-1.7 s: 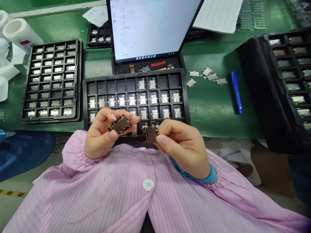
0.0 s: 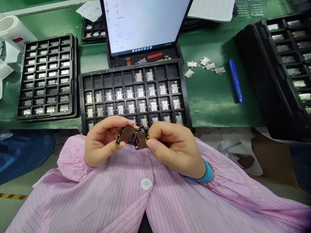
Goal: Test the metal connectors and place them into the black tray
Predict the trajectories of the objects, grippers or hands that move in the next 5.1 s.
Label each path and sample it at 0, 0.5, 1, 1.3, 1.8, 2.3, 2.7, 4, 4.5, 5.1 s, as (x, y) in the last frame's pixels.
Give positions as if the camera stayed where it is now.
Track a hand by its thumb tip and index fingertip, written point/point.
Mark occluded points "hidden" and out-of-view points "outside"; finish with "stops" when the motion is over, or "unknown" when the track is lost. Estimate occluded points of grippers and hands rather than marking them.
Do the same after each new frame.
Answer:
small metal connector board: (126, 134) (126, 133) (124, 134) (124, 135) (127, 127) (126, 125) (126, 124) hidden (135, 92) (136, 91)
small metal connector board: (141, 140) (141, 139) (138, 140) (137, 140) (138, 136) (137, 135) (137, 134) (141, 74) (139, 77) (140, 78)
left hand: (126, 143)/(125, 122) (125, 140)/(124, 122) (122, 136)/(119, 124) (121, 138)/(118, 125) (121, 136)/(121, 118) (121, 132)/(120, 114) (121, 130)/(121, 114) unknown
right hand: (145, 140)/(157, 148) (145, 140)/(157, 148) (144, 143)/(155, 153) (144, 144)/(155, 154) (143, 135)/(153, 145) (141, 134)/(151, 145) (141, 133)/(152, 144) (139, 78)/(145, 80) (140, 73)/(148, 80) (140, 73)/(150, 79)

